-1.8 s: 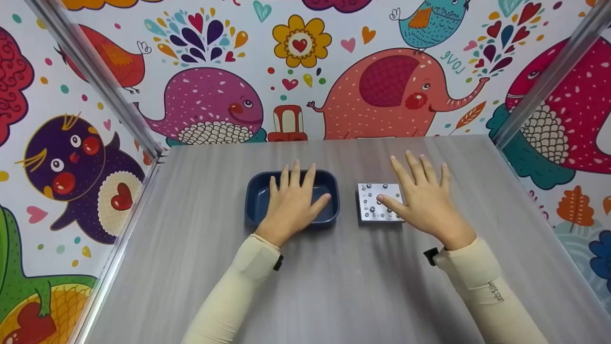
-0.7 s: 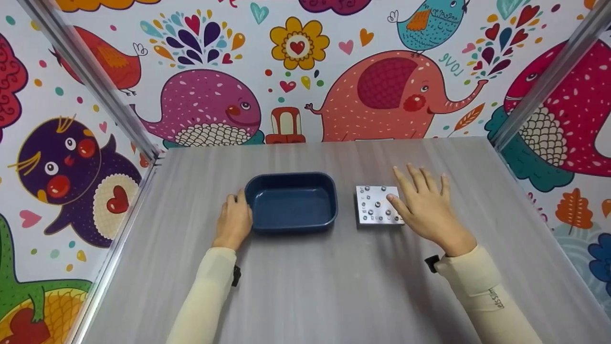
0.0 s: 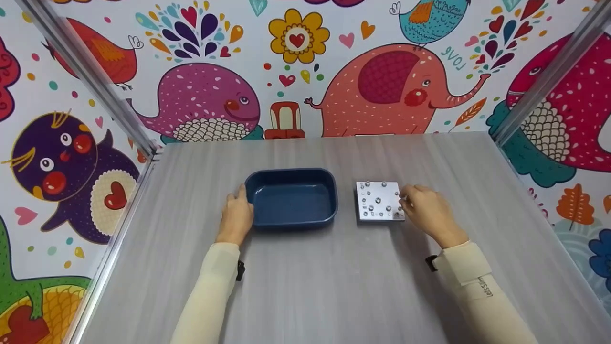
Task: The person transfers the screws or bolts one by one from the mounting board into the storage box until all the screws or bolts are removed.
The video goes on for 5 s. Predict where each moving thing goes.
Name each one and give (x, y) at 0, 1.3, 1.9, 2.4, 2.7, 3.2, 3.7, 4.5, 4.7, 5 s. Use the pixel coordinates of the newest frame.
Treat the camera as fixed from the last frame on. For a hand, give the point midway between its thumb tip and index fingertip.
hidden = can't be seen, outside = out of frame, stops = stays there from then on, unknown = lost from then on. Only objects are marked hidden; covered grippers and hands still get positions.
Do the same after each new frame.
small silver screw: (397, 214) (398, 210) (368, 196) (336, 196) (327, 206) (322, 214) stops
right hand: (402, 203) (400, 210) (368, 200) (337, 200) (327, 207) (323, 213) (333, 207) (374, 199) (379, 197) (380, 198)

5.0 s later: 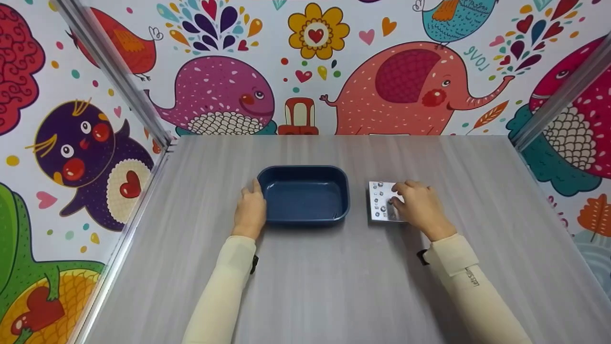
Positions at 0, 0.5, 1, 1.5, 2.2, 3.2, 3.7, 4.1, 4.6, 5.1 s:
large silver bolt: (390, 201) (391, 200) (391, 198) (391, 196) (372, 190) (335, 198) (331, 214) stops
right hand: (393, 199) (391, 205) (392, 203) (391, 198) (371, 192) (336, 198) (337, 199) (341, 197) (359, 194) (388, 195)

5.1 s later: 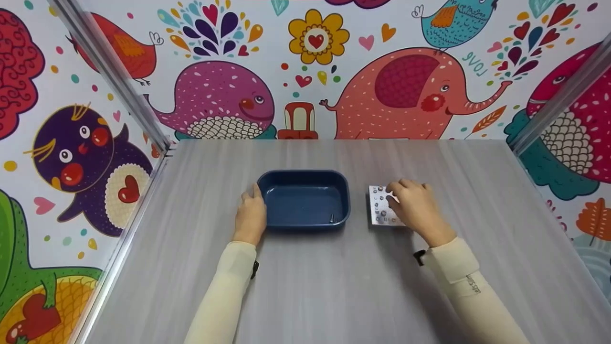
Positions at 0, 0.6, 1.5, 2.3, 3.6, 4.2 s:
silver screw: (413, 215) (413, 215) (413, 214) (413, 213) (381, 185) (323, 173)
right hand: (388, 199) (412, 205) (414, 220) (416, 219) (384, 185) (326, 175)

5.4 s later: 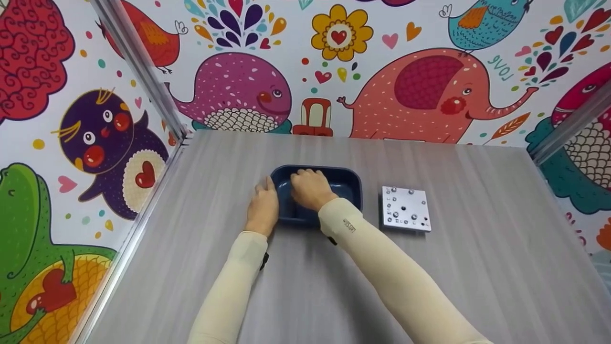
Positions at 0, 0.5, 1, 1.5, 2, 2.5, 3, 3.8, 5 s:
silver screw: (424, 203) (424, 203) (424, 203) (424, 203) (424, 203) (425, 202) (425, 201) (427, 198) (370, 182)
right hand: (294, 189) (304, 181) (345, 176) (407, 178) (431, 191) (426, 205) (426, 207) (429, 201) (372, 182)

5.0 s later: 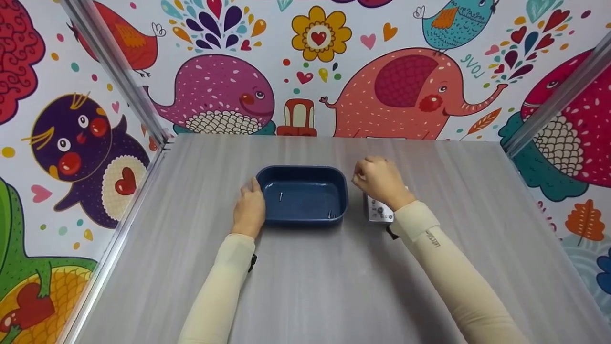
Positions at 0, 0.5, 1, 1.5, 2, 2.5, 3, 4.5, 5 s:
silver screw: (354, 179) (330, 182) (323, 191) (330, 196) stops
silver screw: (390, 216) (390, 216) (390, 216) (390, 216) (390, 216) (390, 216) (391, 216) (392, 214) (371, 198)
right hand: (356, 179) (332, 184) (324, 191) (334, 186) (367, 186) (389, 199) (392, 218) (397, 215) (373, 201)

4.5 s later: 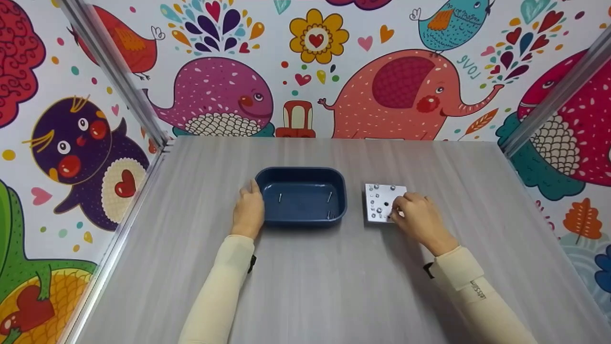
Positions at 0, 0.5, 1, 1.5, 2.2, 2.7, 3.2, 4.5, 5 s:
silver screw: (390, 214) (370, 198) (326, 195) (307, 207) (319, 214) stops
silver screw: (381, 217) (381, 217) (381, 217) (381, 217) (381, 217) (381, 217) (381, 217) (375, 212) (367, 202)
right hand: (395, 215) (372, 201) (328, 198) (309, 210) (324, 207) (363, 216) (382, 219) (377, 216) (368, 208)

